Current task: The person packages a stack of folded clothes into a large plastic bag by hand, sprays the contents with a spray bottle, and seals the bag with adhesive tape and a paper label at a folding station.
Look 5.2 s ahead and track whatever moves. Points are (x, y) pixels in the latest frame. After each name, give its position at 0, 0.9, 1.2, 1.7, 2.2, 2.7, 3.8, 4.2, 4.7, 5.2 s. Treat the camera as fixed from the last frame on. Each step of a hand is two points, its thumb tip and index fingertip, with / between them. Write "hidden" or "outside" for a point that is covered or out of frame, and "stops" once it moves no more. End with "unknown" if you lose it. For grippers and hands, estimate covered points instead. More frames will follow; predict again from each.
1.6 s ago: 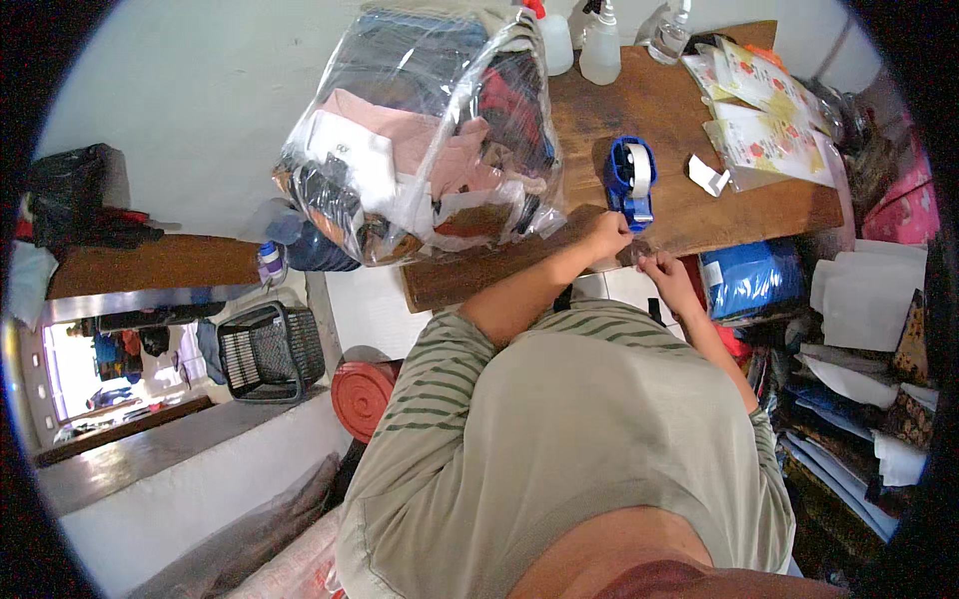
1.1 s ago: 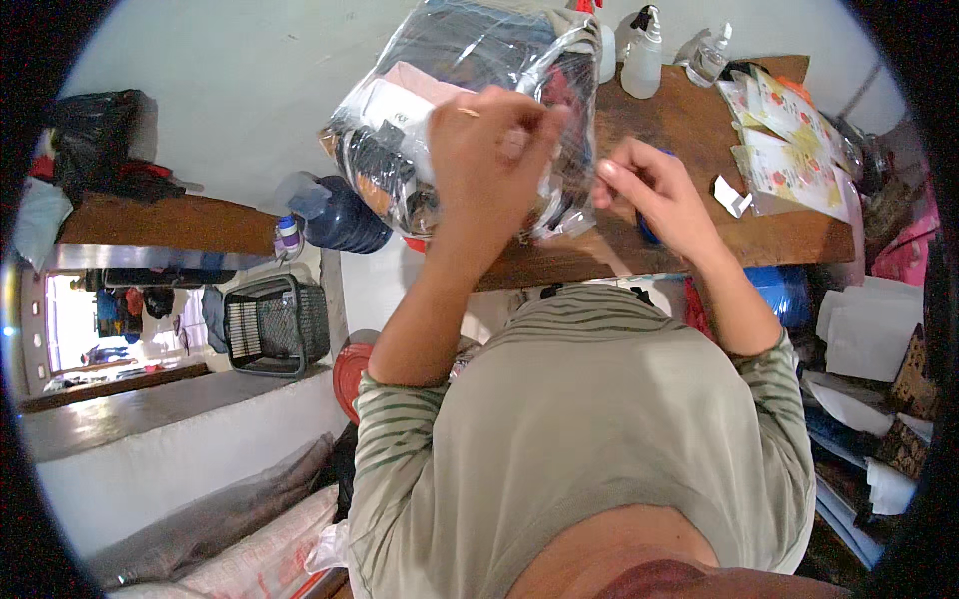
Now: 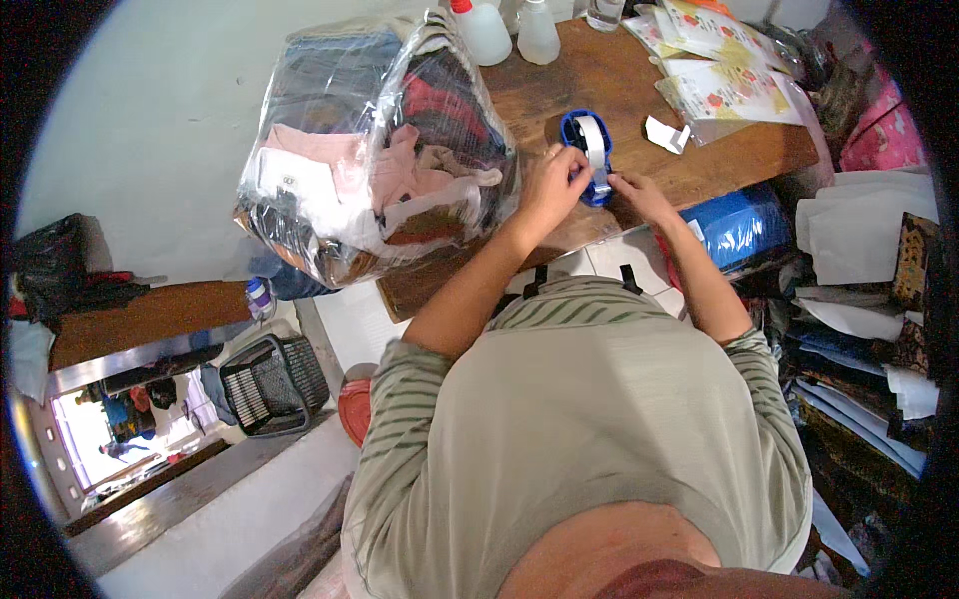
white paper label: (667, 135) (667, 135) (667, 135) (667, 135) (667, 135) (667, 135) (667, 135) (667, 135) (667, 139) (603, 170)
left hand: (592, 176)/(582, 165) (599, 199)/(585, 194) (612, 211)/(601, 212) (562, 166)/(550, 158) (227, 264)/(263, 208) (289, 217)/(311, 231) (297, 213)/(306, 235) (285, 240)/(296, 259) (312, 288)/(321, 278) (606, 223)/(601, 153)
right hand: (611, 174)/(611, 183) (622, 232)/(623, 243) (618, 225)/(622, 234) (592, 176)/(607, 179) (293, 217)/(321, 172) (285, 196)/(301, 153) (293, 203)/(269, 162) (460, 19)/(449, 9) (676, 155)/(686, 133) (624, 174)/(621, 161)

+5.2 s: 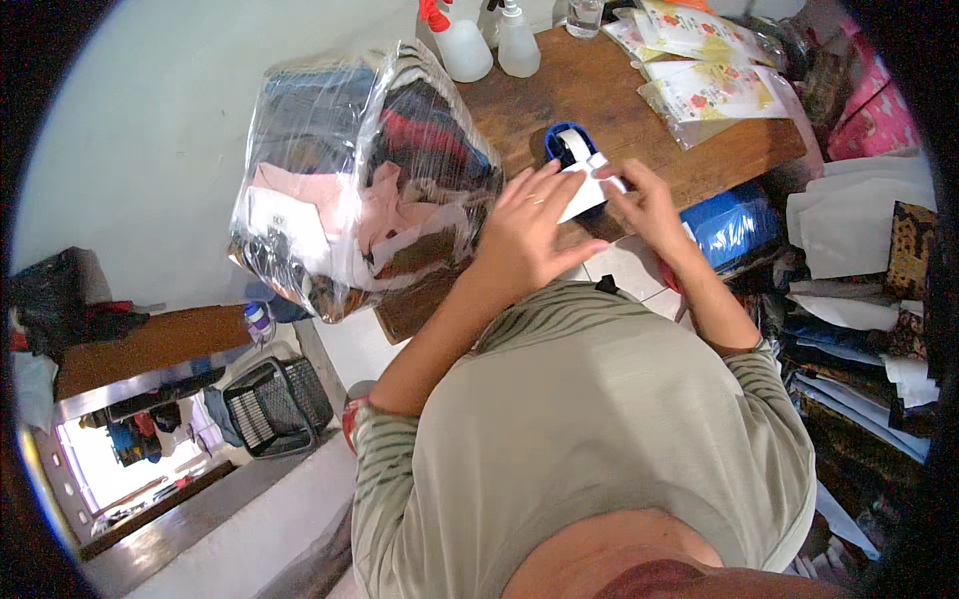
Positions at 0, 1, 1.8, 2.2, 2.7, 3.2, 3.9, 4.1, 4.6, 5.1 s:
white paper label: (586, 187) (550, 217) (560, 234) (569, 237) (571, 206) (569, 213) (586, 239) (576, 223) (585, 231) (548, 202)
left hand: (591, 241)/(582, 172) (550, 217)/(555, 189) (558, 230)/(563, 185) (571, 235)/(578, 184) (543, 204)/(543, 203) (557, 198)/(559, 194) (573, 211)/(576, 202) (572, 213)/(576, 202) (573, 209)/(584, 199) (538, 196)/(550, 194)
right hand: (609, 186)/(605, 174) (598, 193)/(604, 187) (626, 190)/(623, 185) (593, 208)/(595, 164) (609, 208)/(624, 160) (596, 200)/(594, 193) (581, 208)/(581, 146) (581, 206)/(585, 147) (581, 204)/(585, 150) (604, 183)/(610, 179)

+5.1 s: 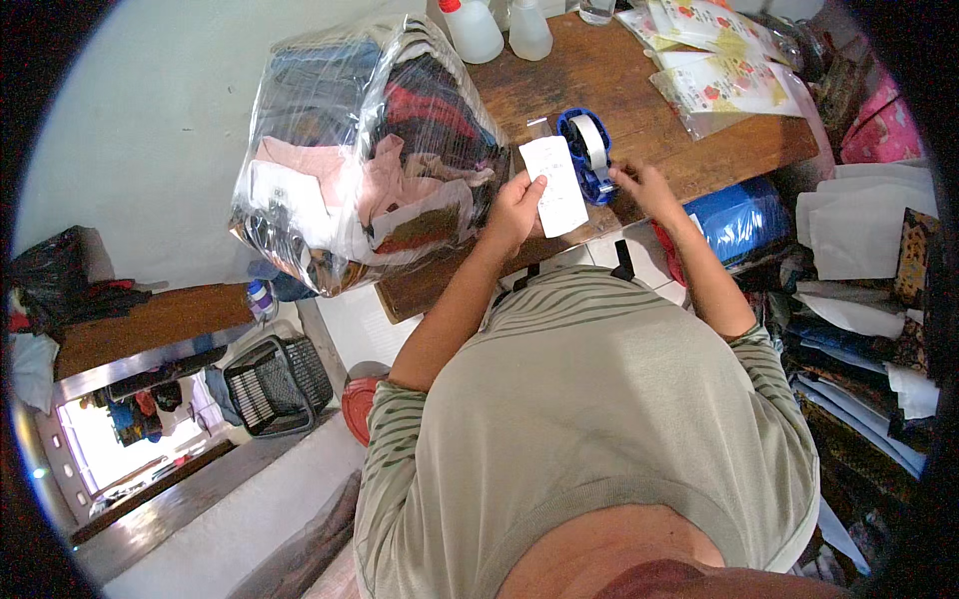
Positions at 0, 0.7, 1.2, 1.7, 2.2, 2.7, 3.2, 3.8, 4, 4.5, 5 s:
clear plastic bag of folded clothes: (369, 154) (369, 154) (369, 154) (369, 154) (369, 154) (369, 154) (369, 154) (369, 154) (369, 154) (370, 155) (392, 149)
white paper label: (553, 186) (543, 170) (543, 164) (558, 163) (555, 157) (565, 160) (575, 189) (255, 283) (253, 268) (277, 243) (274, 238)
left hand: (543, 179)/(555, 178) (528, 164)/(538, 158) (527, 156)/(539, 152) (543, 156)/(556, 152) (565, 180)/(565, 168) (576, 181)/(576, 171) (563, 169)/(567, 166) (264, 287)/(287, 280) (278, 283)/(300, 280) (310, 264)/(330, 263) (320, 269)/(347, 235)
right hand: (611, 169)/(617, 165) (609, 180)/(617, 181) (617, 209)/(623, 213) (590, 195)/(595, 154) (612, 177)/(619, 156) (594, 202)/(593, 218) (627, 208)/(634, 223) (333, 178)/(380, 132) (269, 200)/(299, 155) (287, 204)/(307, 166) (314, 119)/(320, 75)

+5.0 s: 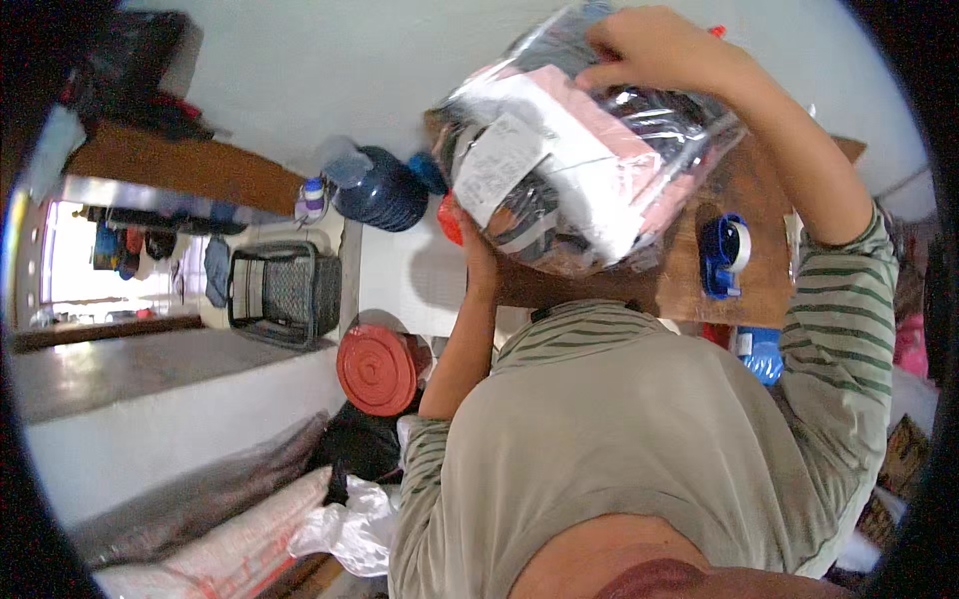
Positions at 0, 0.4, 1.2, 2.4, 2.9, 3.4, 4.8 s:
clear plastic bag of folded clothes: (584, 147) (560, 146) hidden (595, 187) (576, 140) (580, 155) (591, 143)
blue tape dispenser: (724, 256) (724, 256) (758, 151) (759, 141) stops
left hand: (447, 211)/(481, 192) (424, 183)/(448, 165) unknown
right hand: (599, 85)/(612, 50) (786, 251)/(793, 234) (747, 178)/(763, 179) (645, 143)/(626, 149) (635, 163)/(625, 178) (773, 166)/(771, 170) (754, 172)/(749, 182)

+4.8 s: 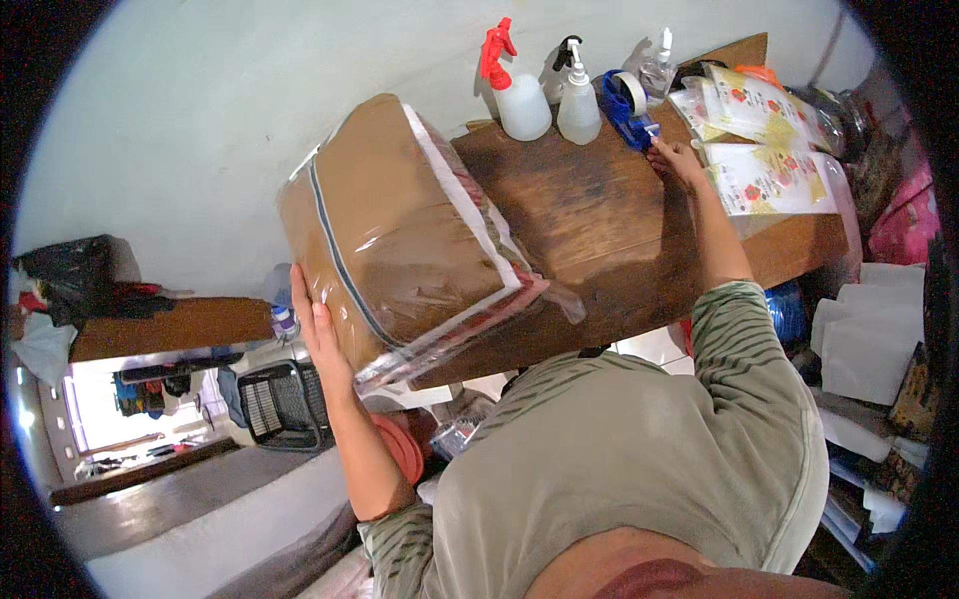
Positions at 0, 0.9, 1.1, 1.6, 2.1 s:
clear plastic bag of folded clothes: (408, 240) (422, 253) (443, 239) (434, 254) (428, 272)
left hand: (316, 300)/(297, 268) (389, 351)/(356, 310) (413, 368)/(400, 354) (411, 360)/(400, 356) (406, 410)/(395, 399)
right hand: (655, 139)/(656, 150) (588, 307)/(582, 328) (494, 363)/(500, 367) (442, 361)/(447, 355) (446, 361)/(445, 348)

